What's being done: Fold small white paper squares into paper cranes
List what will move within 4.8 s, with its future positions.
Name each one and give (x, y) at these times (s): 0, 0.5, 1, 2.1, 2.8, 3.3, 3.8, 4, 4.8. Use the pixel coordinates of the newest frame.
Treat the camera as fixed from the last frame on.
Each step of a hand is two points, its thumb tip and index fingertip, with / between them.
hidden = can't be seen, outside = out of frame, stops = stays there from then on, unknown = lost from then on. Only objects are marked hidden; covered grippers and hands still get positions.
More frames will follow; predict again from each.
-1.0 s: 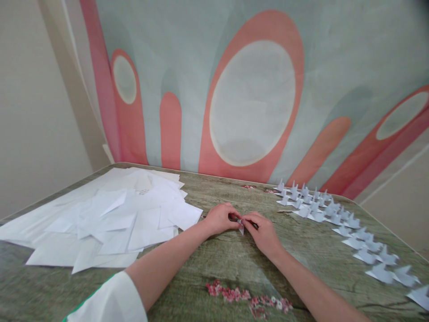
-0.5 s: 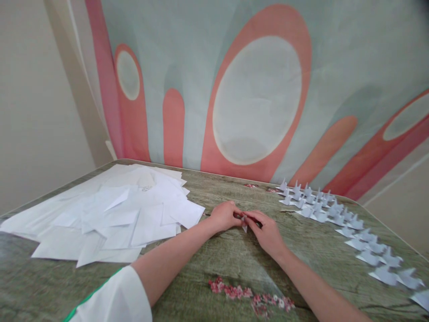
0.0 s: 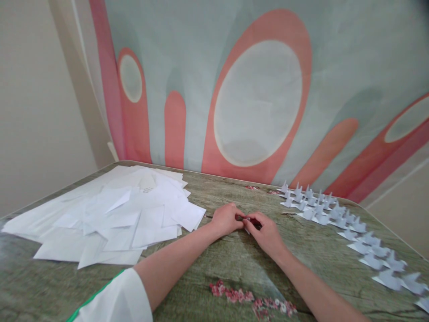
left hand: (246, 224)/(246, 219) (244, 222)/(246, 221) (244, 222)/(243, 223) (245, 222)/(241, 224) (244, 223)/(239, 225) (243, 225)/(240, 225) (240, 222)/(241, 224) (239, 224)/(242, 224) (237, 221)/(243, 223)

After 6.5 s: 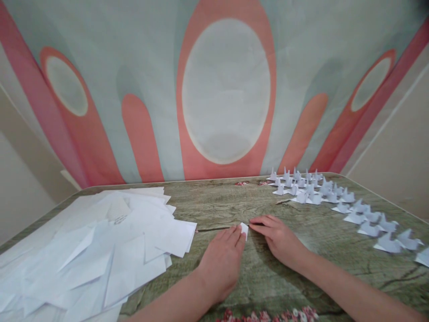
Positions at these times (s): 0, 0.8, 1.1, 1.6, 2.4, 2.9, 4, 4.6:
left hand: (239, 262)/(246, 235) (255, 264)/(251, 240) (254, 263)/(248, 236) (253, 259)/(252, 238) (246, 248)/(248, 234) (245, 245)/(249, 235) (246, 249)/(250, 238) (245, 249)/(249, 237)
right hand: (265, 231)/(247, 228) (263, 233)/(246, 229) (264, 233)/(246, 228) (262, 235)/(241, 227) (255, 238)/(242, 228) (253, 233)/(245, 223) stops

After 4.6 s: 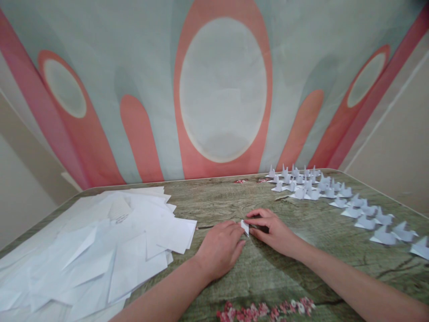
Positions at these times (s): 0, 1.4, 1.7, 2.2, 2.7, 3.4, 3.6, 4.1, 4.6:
left hand: (244, 244)/(248, 232) (244, 240)/(245, 228) (246, 240)/(245, 229) (244, 231)/(243, 224) (244, 232)/(242, 224) (246, 236)/(249, 231) (247, 240)/(249, 231) (245, 241)/(245, 229) (246, 244)/(245, 228)
right hand: (252, 230)/(243, 222) (248, 233)/(244, 231) (248, 232)/(244, 231) (249, 223)/(248, 228) (249, 221)/(250, 225) (253, 230)/(246, 229) (253, 237)/(245, 234) stops

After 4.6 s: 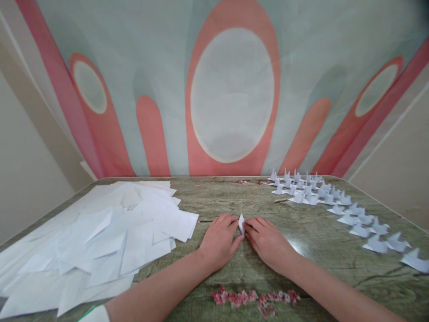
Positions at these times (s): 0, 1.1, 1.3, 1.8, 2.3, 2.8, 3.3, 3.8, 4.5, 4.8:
left hand: (242, 238)/(243, 224) (245, 240)/(246, 226) (247, 242)/(248, 227) (246, 244)/(249, 227) (246, 243)/(247, 229) (248, 246)/(246, 231) stops
right hand: (248, 235)/(243, 231) (249, 236)/(243, 232) (249, 236)/(243, 233) (249, 236)/(243, 233) (255, 233)/(243, 225) (257, 235)/(242, 225) (256, 234)/(241, 224) (255, 235)/(241, 223) (251, 233)/(242, 223) (252, 231)/(244, 220)

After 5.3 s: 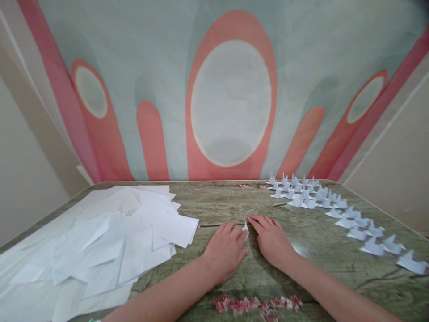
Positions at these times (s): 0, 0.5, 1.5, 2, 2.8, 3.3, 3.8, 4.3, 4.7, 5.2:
left hand: (250, 251)/(249, 234) (250, 251)/(249, 234) (241, 241)/(243, 232) (245, 247)/(250, 232) (242, 229)/(246, 225) (242, 232)/(246, 229) (240, 230)/(244, 226) (239, 230)/(245, 221) (237, 225)/(244, 219) (238, 229)/(244, 220)
right hand: (261, 232)/(248, 220) (259, 239)/(247, 232) (257, 239)/(246, 236) (253, 239)/(243, 234) (256, 240)/(243, 237) (247, 237)/(244, 239) (248, 238)/(244, 236) stops

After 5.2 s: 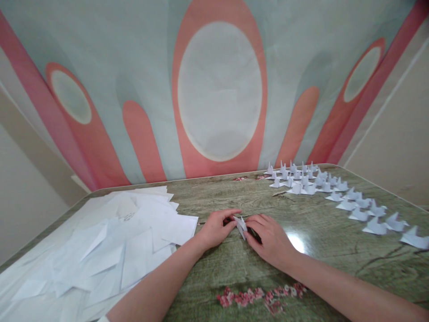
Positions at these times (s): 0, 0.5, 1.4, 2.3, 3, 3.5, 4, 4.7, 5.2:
left hand: (237, 223)/(243, 213) (239, 226)/(246, 225) (238, 228)/(246, 224) (237, 227)/(242, 226) (242, 231)/(244, 230) (244, 232)/(243, 230) (241, 234)/(239, 234) (245, 247)/(241, 234) (244, 249)/(243, 231)
right hand: (247, 232)/(243, 228) (246, 234)/(243, 229) (248, 234)/(244, 230) (248, 234)/(242, 230) (248, 234)/(243, 233) (248, 233)/(244, 234) (249, 236)/(244, 235) (247, 248)/(243, 236) (248, 252)/(244, 237)

